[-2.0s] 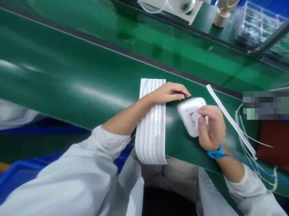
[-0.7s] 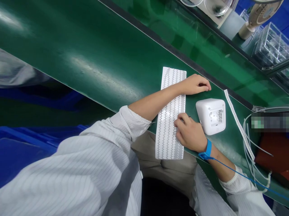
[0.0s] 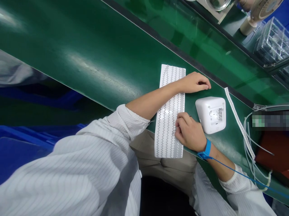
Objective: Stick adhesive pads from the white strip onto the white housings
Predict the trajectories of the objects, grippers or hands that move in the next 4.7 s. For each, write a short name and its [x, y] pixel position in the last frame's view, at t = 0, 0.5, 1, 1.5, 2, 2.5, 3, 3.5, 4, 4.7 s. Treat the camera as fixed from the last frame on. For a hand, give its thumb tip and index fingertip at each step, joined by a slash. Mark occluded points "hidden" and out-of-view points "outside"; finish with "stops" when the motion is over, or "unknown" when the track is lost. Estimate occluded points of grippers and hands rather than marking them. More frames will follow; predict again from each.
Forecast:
small gray adhesive pad: hidden hidden hidden hidden [180, 124] [181, 124] [216, 121] [223, 104] stops
left hand: [208, 88]/[212, 91] [208, 88]/[211, 92] [208, 88]/[212, 92] [207, 88]/[212, 92] [207, 88]/[211, 92] [207, 89]/[211, 92] [210, 89]/[214, 91] [220, 107]/[224, 105] [220, 104]/[219, 105] [219, 105]/[216, 106]
right hand: [179, 127]/[176, 127] [181, 125]/[178, 124] [182, 122]/[182, 122] [183, 122]/[182, 124] [181, 124]/[183, 126] [181, 125]/[185, 127] [212, 124]/[216, 125] [229, 105]/[224, 108] [226, 104]/[220, 106] [223, 106]/[222, 106]

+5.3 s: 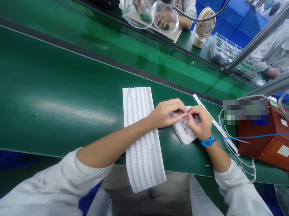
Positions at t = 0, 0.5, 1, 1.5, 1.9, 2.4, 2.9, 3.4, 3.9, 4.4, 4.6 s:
white plastic housing: [185, 127] [183, 121] [182, 118] [183, 118] [183, 118] [183, 118] [182, 118] [180, 117] [183, 118] stops
small gray adhesive pad: [187, 113] [190, 133] [181, 135] [180, 135] [180, 135] [179, 135] [176, 131] [175, 134] hidden hidden hidden
left hand: [186, 114]/[186, 115] [184, 111]/[188, 104] [182, 107]/[185, 102] [182, 107]/[185, 102] [183, 107]/[186, 102] [182, 107]/[186, 102] [181, 107]/[184, 103] [180, 106]/[181, 102] [182, 107]/[185, 102] stops
right hand: [188, 115]/[187, 117] [190, 132]/[189, 133] [184, 136]/[181, 137] [183, 134]/[181, 136] [183, 135]/[183, 136] [182, 133]/[178, 133] [184, 134]/[175, 133] [182, 132]/[174, 139] [157, 152]/[151, 149] [155, 149]/[151, 147] [156, 148]/[152, 147]

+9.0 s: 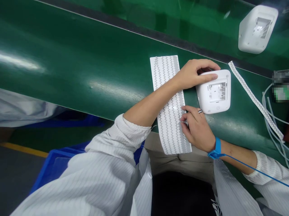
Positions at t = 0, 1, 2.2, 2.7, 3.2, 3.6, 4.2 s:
small gray adhesive pad: hidden hidden [181, 121] [182, 121] [205, 119] [225, 112] [222, 111]
right hand: [183, 122]/[179, 122] [183, 121]/[180, 122] [184, 120]/[181, 122] [184, 121]/[180, 123] [207, 119]/[207, 121] [227, 111]/[225, 113] [222, 113]/[223, 113]

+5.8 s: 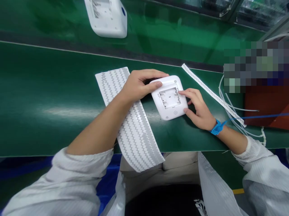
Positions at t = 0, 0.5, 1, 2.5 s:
white plastic housing: [169, 98] [169, 96] [165, 96] [167, 89]
left hand: [166, 83]/[169, 78] [153, 65]/[163, 80] [149, 65]/[157, 76] [162, 70]/[165, 68]
right hand: [185, 109]/[179, 93] [183, 108]/[178, 84] [176, 105]/[175, 87] [173, 94]/[177, 86]

